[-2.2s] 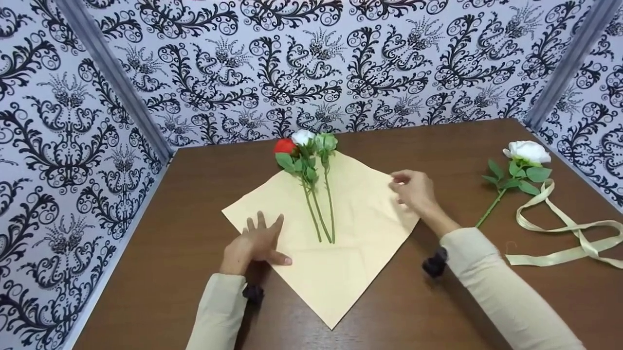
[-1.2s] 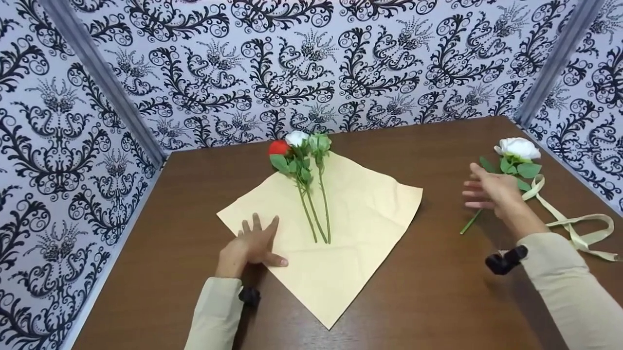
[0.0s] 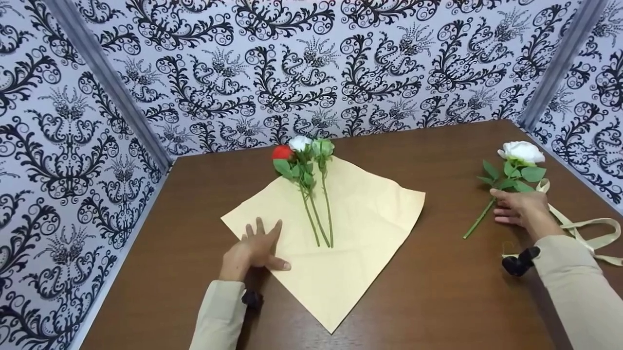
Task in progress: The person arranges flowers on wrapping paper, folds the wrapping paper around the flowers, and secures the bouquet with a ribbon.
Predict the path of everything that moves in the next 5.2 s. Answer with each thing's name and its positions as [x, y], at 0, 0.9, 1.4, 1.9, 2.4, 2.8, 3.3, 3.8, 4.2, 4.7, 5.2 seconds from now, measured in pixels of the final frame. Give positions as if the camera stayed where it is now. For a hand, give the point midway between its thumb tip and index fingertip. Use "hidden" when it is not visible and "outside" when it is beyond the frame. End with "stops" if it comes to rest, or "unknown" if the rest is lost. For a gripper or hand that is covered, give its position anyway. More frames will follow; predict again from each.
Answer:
large white rose: [507, 182] [469, 168] [446, 160] [408, 156] [373, 167] [355, 170] [340, 174] stops

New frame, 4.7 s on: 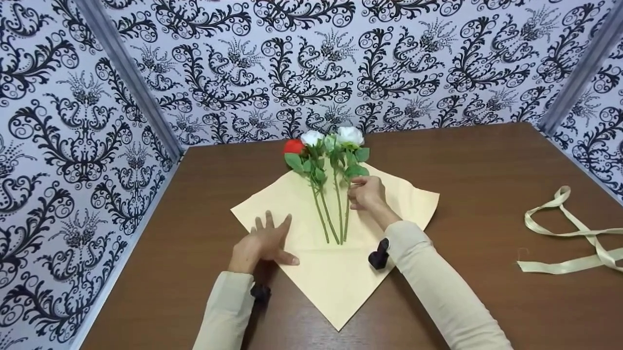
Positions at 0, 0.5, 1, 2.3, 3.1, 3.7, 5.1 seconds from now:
cream and green wrapping paper: [335, 233] [335, 233] [335, 233] [335, 217] [334, 212] stops
right hand: [351, 188] [355, 189] [357, 223] [373, 244] [362, 210] [357, 211] [355, 223]

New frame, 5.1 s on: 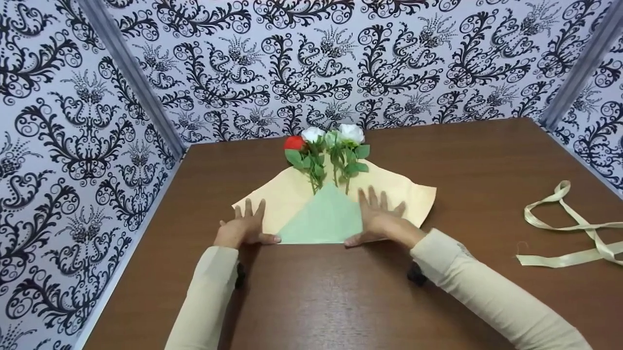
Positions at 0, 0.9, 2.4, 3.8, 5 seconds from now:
right hand: [355, 218] [412, 218] [323, 229] unknown

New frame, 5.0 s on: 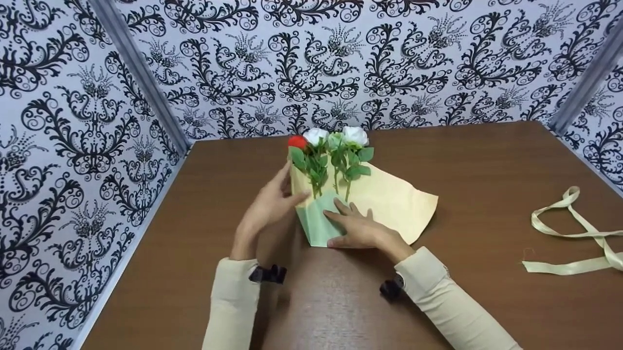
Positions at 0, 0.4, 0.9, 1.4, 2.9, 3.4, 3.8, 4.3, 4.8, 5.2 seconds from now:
cream and green wrapping paper: [349, 206] [351, 205] [352, 205] [354, 205] [357, 207] [362, 216] stops
left hand: [302, 176] [324, 184] [334, 197] [361, 220] [324, 211] [328, 225] [324, 222] [321, 203] [317, 192] [318, 190]
right hand: [327, 229] [329, 229] [346, 205] [348, 185] [346, 225] [324, 228] [327, 237] unknown

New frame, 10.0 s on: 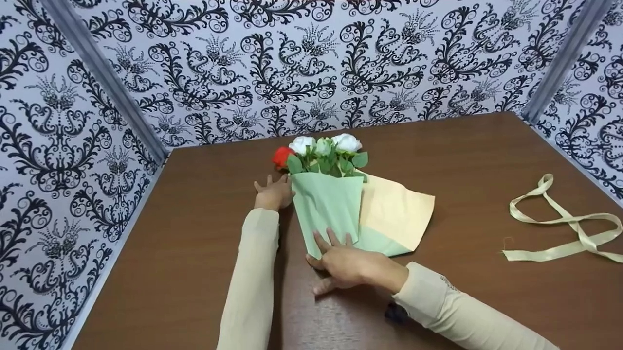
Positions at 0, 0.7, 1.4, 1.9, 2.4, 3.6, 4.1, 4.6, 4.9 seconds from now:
cream and green wrapping paper: [348, 215] [348, 214] [346, 216] [348, 216] [348, 216] [339, 214] stops
left hand: [295, 187] [294, 190] [342, 211] [344, 215] [341, 216] [347, 217] [356, 222] [350, 221] [318, 214]
right hand: [310, 277] [315, 265] [387, 187] unknown

